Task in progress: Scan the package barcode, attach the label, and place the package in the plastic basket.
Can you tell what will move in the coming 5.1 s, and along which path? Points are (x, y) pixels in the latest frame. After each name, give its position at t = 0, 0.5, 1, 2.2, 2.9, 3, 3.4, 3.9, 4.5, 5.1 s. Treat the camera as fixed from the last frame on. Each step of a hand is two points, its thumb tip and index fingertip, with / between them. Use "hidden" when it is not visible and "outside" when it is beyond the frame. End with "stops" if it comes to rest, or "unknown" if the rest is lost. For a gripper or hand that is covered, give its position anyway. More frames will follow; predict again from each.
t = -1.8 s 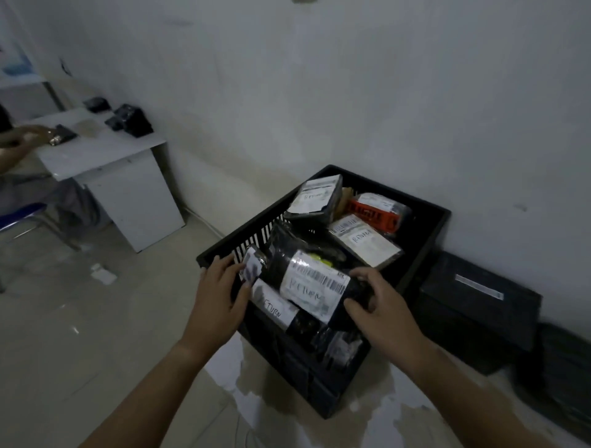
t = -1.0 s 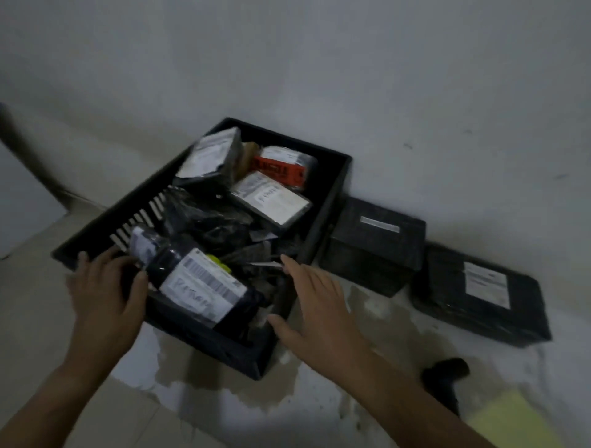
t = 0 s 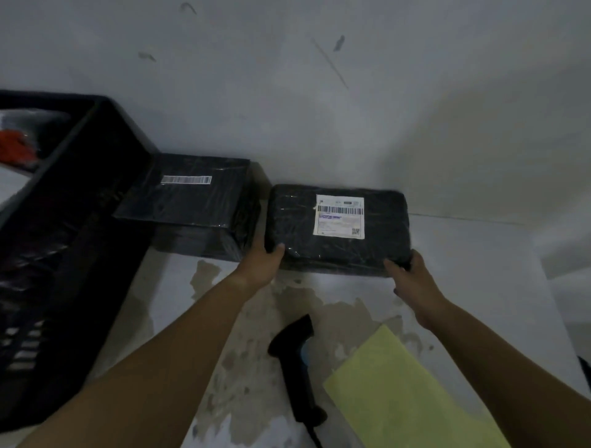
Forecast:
flat black wrapped package with shipping label: (338, 228) (329, 245) (317, 264) (298, 320) (298, 320) (298, 319) (298, 318) (299, 317) (274, 345) (273, 345)
black handheld barcode scanner: (295, 358) (295, 358) (290, 365) (305, 402) (317, 424) (317, 432) outside outside (404, 370) (397, 365)
left hand: (283, 242)/(266, 227) (277, 262)/(254, 254) (263, 288)/(259, 284) (246, 379)/(224, 330) (247, 379)/(225, 331) (247, 379)/(226, 332) (247, 379)/(227, 333) (248, 379)/(228, 331) (218, 393)/(224, 349) (218, 387)/(229, 323)
right hand: (385, 258)/(400, 248) (375, 291)/(403, 276) (282, 414)/(297, 366) (282, 415)/(290, 443) (295, 442)/outside outside outside outside (381, 390)/(418, 374) outside/(521, 442)

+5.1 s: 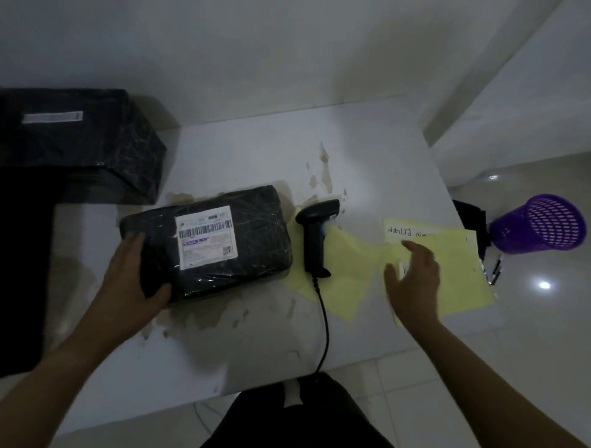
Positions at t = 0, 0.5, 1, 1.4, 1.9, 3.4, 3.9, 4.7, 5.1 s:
flat black wrapped package with shipping label: (207, 244) (211, 243) (211, 243) (211, 243) (207, 244) (200, 239) outside outside outside
white RETURN sticker: (415, 271) (426, 267) (227, 272) (185, 262) (194, 256) (193, 251) outside outside outside
left hand: (167, 288)/(156, 233) (213, 300)/(192, 251) (191, 265)/(194, 265) (179, 262)/(174, 266) (184, 263)/(159, 238) (149, 257)/(133, 253) unknown
right hand: (390, 268)/(404, 246) (436, 273)/(437, 268) (246, 265)/(255, 266) (203, 252)/(204, 247) (218, 248)/(230, 224) (248, 236)/(276, 214) outside outside outside

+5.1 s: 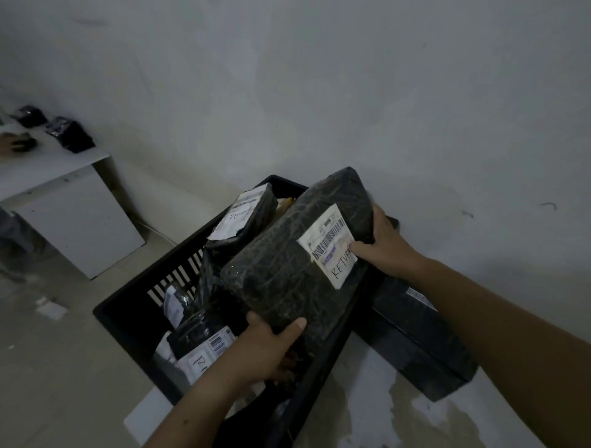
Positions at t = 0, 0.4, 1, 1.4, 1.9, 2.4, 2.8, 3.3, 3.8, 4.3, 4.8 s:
black wrapped box with barcode strip: (416, 337) (416, 337) (452, 335) (515, 428) outside outside outside outside outside outside outside
left hand: (308, 312)/(259, 301) (326, 374)/(306, 352) (404, 329)/(367, 302) (460, 424)/(434, 401) outside outside outside outside outside outside outside
right hand: (344, 244)/(363, 194) (374, 278)/(404, 237) (497, 383)/(502, 363) outside outside outside outside outside outside outside outside

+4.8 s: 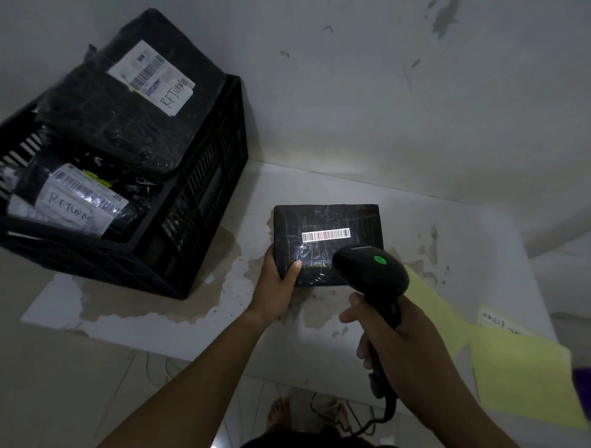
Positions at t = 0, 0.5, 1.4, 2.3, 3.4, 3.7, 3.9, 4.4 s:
black handheld barcode scanner: (374, 286) (385, 288) (419, 274) (413, 289) stops
yellow sheet of RETURN stickers: (503, 321) (503, 321) (503, 321) (503, 321) outside (534, 340) (513, 349) (487, 351)
white RETURN sticker: hidden hidden hidden hidden hidden (519, 312) (511, 324) (491, 326)
left hand: (299, 260)/(281, 239) (299, 258)/(281, 239) (307, 253)/(298, 244) (480, 369)/(489, 341) (475, 372)/(465, 339) (489, 333)/(466, 318) (475, 327)/(441, 298) (463, 347)/(451, 316)
right hand: (354, 294)/(346, 313) (365, 297)/(356, 319) (407, 287)/(422, 282) (507, 363)/(518, 341) outside (534, 369)/(534, 369) (486, 371)/(481, 365) (507, 331)/(511, 325)

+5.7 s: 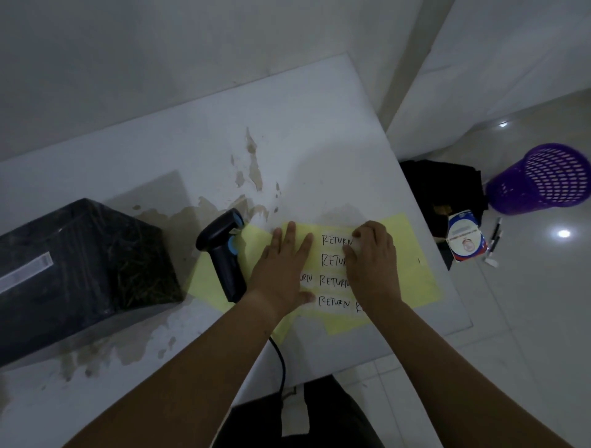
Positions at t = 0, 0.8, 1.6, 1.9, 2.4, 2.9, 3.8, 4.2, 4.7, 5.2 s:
black wrapped box with barcode strip: (74, 277) (74, 277) (74, 277) (74, 277) (74, 277) (74, 277) (91, 272) (95, 270) (1, 266) hidden
white RETURN sticker: (337, 240) (337, 240) (337, 240) (333, 242) (344, 239) (74, 339) (15, 311) (21, 308) outside hidden
left hand: (317, 292)/(310, 228) (317, 292)/(314, 229) (316, 292)/(314, 229) (315, 293)/(313, 229) (323, 287)/(301, 227) (62, 346)/(67, 364) outside outside outside unknown
right hand: (349, 249)/(356, 240) (353, 245)/(357, 241) (358, 239)/(357, 239) (351, 238)/(350, 242) (357, 239)/(363, 240) (94, 324)/(93, 334) (26, 301)/(37, 252) (37, 280)/(59, 224) outside unknown

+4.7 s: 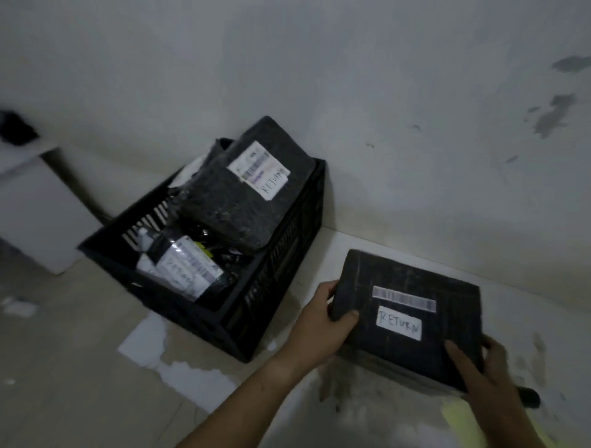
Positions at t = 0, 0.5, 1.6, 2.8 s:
black wrapped box with barcode strip: (408, 319) (201, 182) (138, 205) (136, 201)
white RETURN sticker: (399, 322) (189, 208) (146, 202) (153, 201)
left hand: (355, 310)/(346, 282) (125, 258)/(65, 200) (122, 244)/(51, 224) (119, 240)/(66, 221)
right hand: (444, 337)/(466, 329) (256, 185)/(254, 126) (124, 187)/(136, 141) (162, 200)/(168, 150)

